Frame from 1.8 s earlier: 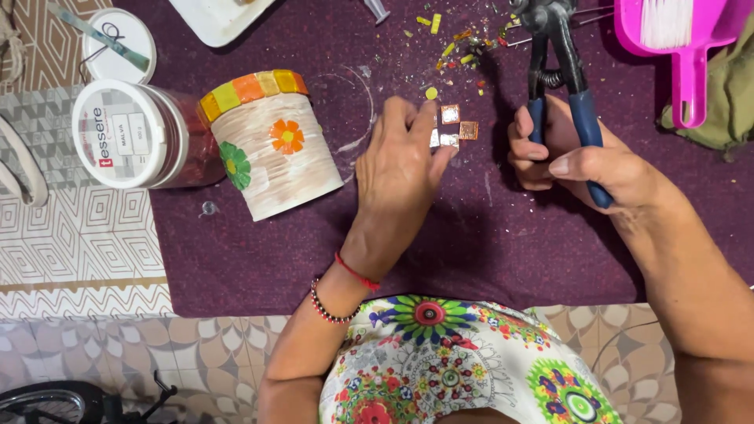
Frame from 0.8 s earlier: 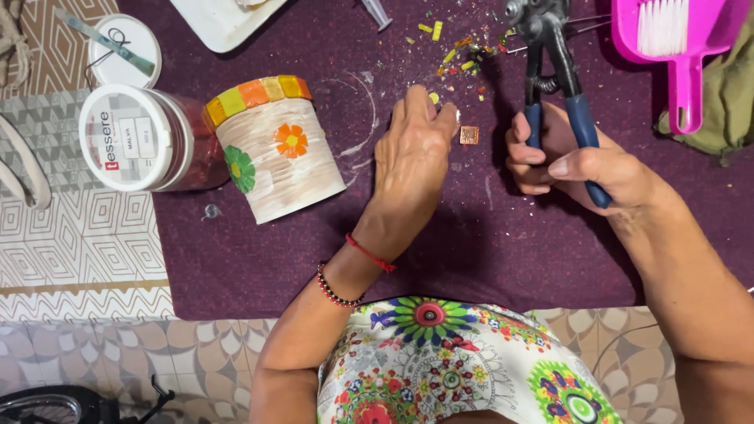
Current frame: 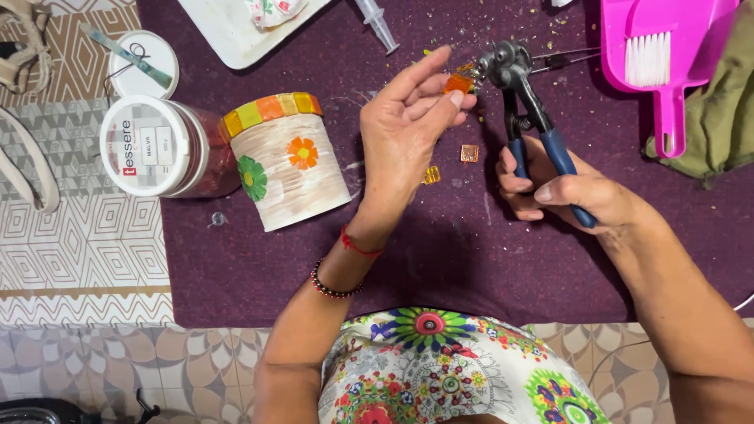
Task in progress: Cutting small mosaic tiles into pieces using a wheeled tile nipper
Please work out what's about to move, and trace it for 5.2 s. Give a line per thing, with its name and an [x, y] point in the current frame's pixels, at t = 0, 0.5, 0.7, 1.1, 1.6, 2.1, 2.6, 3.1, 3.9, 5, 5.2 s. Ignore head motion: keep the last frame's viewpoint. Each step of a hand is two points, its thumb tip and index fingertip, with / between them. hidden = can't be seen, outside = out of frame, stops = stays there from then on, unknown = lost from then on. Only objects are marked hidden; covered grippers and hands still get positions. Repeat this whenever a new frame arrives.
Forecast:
wheeled tile nipper with blue handles: [530, 120] [522, 129] [516, 137] [509, 148] [504, 148] [500, 147] [514, 139] [522, 132] [518, 135] [510, 148] [505, 153]
orange glass mosaic tile: [458, 85] [450, 91] [447, 94] [451, 97] [448, 99] [444, 102] [449, 104] [455, 97] [452, 99] stops
left hand: [460, 96]/[447, 52] [446, 94]/[449, 80] [451, 100]/[456, 82] [455, 108]/[465, 83] [454, 108]/[460, 85] [450, 108]/[456, 88] [453, 111]/[453, 83] [450, 112]/[449, 77] [458, 105]/[453, 98] stops
right hand: [542, 201]/[512, 171] [538, 210]/[509, 182] [531, 216]/[509, 189] [526, 222]/[512, 195] [521, 215]/[520, 196] [516, 214]/[512, 195] [542, 200]/[516, 184] [547, 204]/[516, 183] [539, 209]/[505, 185] [533, 223]/[507, 197] [529, 225]/[502, 199]

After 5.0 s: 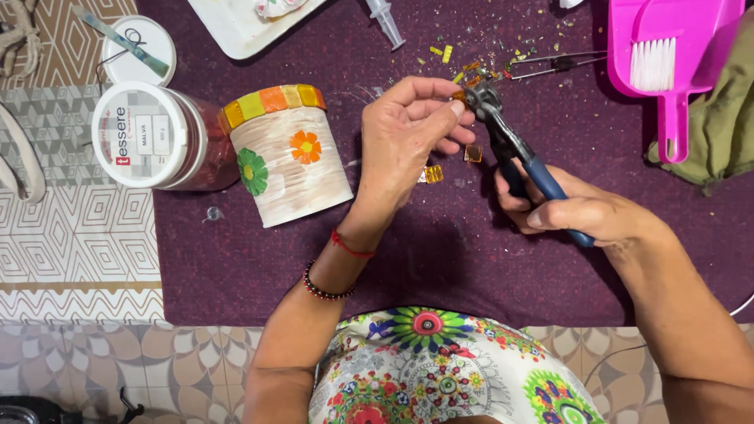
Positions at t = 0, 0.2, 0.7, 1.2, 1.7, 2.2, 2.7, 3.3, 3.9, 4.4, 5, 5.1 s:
wheeled tile nipper with blue handles: [515, 150] [509, 154] [502, 152] [508, 149] [504, 150] [510, 149] [506, 151] [506, 151] [505, 152] [504, 153] stops
right hand: [537, 225]/[510, 200] [532, 228]/[504, 201] [517, 221]/[506, 200] [535, 224]/[498, 200] [523, 221]/[502, 199] [531, 218]/[504, 196] [524, 224]/[499, 199] [523, 221]/[496, 197] [524, 223]/[495, 199] [525, 226]/[487, 202] [509, 217]/[500, 200] [504, 213]/[503, 201]

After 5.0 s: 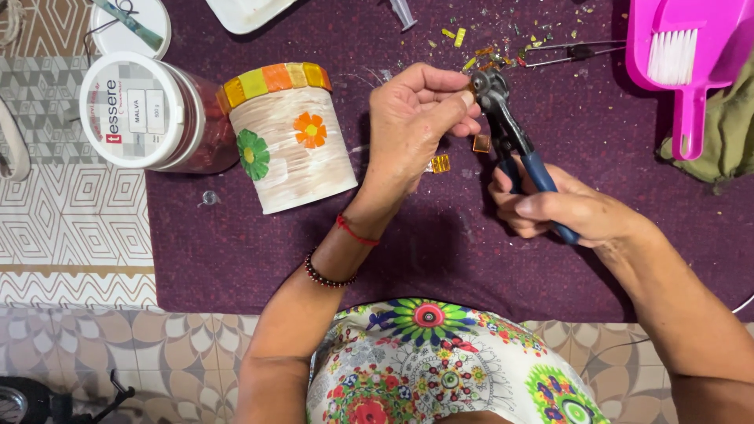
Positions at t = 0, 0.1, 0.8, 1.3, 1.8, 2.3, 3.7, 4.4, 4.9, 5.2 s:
left hand: [471, 96]/[467, 88] [471, 96]/[467, 85] [469, 83]/[473, 66] [465, 96]/[473, 77] [469, 91]/[473, 76] [466, 92]/[473, 78] [469, 97]/[470, 84] [471, 97]/[470, 87] [467, 94]/[468, 84] [476, 96]/[475, 76]
right hand: [520, 211]/[511, 194] [514, 207]/[513, 194] [547, 220]/[510, 192] [542, 221]/[506, 193] [538, 219]/[506, 192] [533, 219]/[508, 193] [539, 222]/[509, 193] [536, 227]/[505, 196] [518, 214]/[517, 196] [541, 219]/[508, 194]

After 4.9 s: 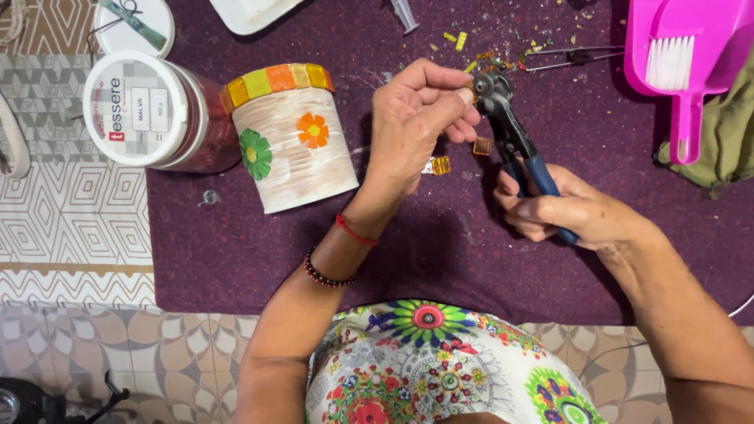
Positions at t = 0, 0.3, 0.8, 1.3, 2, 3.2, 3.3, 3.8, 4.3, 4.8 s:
wheeled tile nipper with blue handles: [515, 146] [524, 143] [521, 144] [523, 144] [516, 146] [517, 147] [516, 147] [533, 132] stops
left hand: [469, 96]/[469, 85] [477, 97]/[477, 78] [478, 98]/[476, 84] [477, 98]/[475, 83] [475, 97]/[474, 83] [475, 100]/[474, 87] [474, 101]/[476, 85] [480, 90]/[485, 71] [474, 88]/[479, 51] [460, 79]/[462, 70]
right hand: [518, 215]/[517, 197] [541, 220]/[508, 195] [537, 224]/[506, 195] [540, 224]/[506, 194] [528, 222]/[505, 194] [533, 225]/[506, 196] [531, 224]/[508, 196] [542, 206]/[514, 180] stops

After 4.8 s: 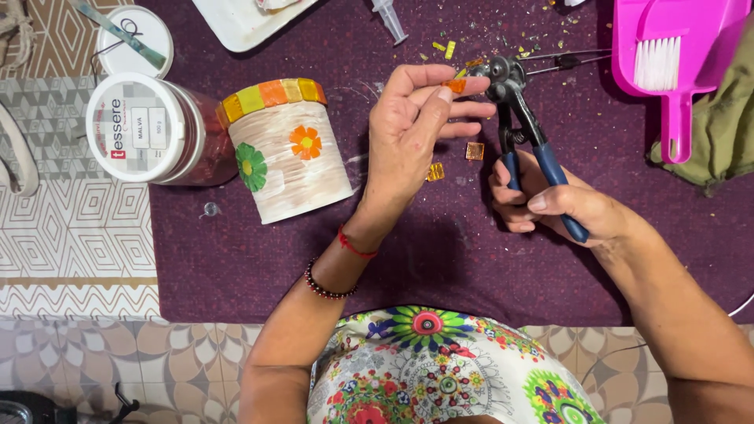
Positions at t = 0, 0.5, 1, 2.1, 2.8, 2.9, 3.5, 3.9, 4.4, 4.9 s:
wheeled tile nipper with blue handles: [524, 134] [523, 137] [521, 138] [520, 138] [511, 152] [510, 151] [504, 152] stops
left hand: [446, 89]/[448, 79] [455, 90]/[459, 78] [462, 97]/[442, 54] [452, 94]/[458, 71] [461, 99]/[460, 91] [460, 100]/[461, 89] [456, 100]/[457, 90] [457, 103]/[454, 87] [454, 104]/[457, 93] [452, 107]/[456, 93]
right hand: [535, 209]/[507, 184] [533, 211]/[505, 185] [532, 213]/[504, 187] [533, 216]/[502, 186] [531, 229]/[497, 198] [528, 228]/[498, 198] [516, 222]/[498, 200] [506, 224]/[483, 200] [525, 226]/[500, 201] [517, 224]/[501, 203]

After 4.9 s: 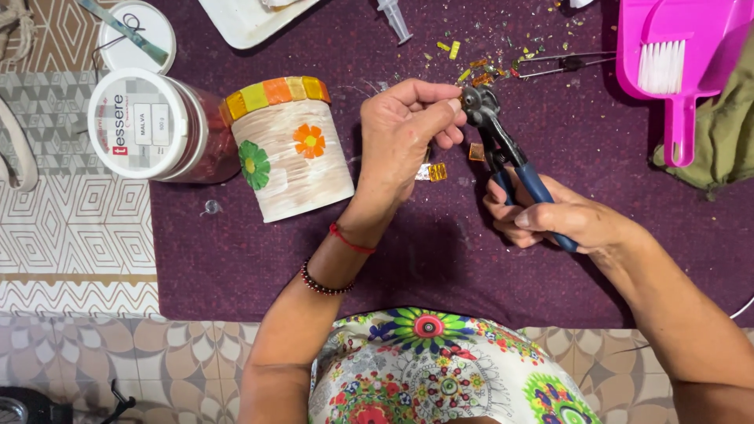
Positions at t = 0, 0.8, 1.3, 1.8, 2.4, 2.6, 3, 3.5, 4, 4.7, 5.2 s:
wheeled tile nipper with blue handles: [505, 154] [517, 152] [514, 154] [512, 155] [509, 154] [508, 154] [509, 155] [506, 154] [520, 146] [515, 154] [510, 155]
right hand: [520, 225]/[504, 204] [540, 227]/[506, 202] [535, 227]/[504, 202] [531, 233]/[504, 206] [527, 232]/[505, 206] [523, 230]/[504, 206] [528, 231]/[506, 205] [517, 225]/[507, 202] [541, 219]/[509, 202] [539, 231]/[503, 206] [526, 229]/[506, 206]

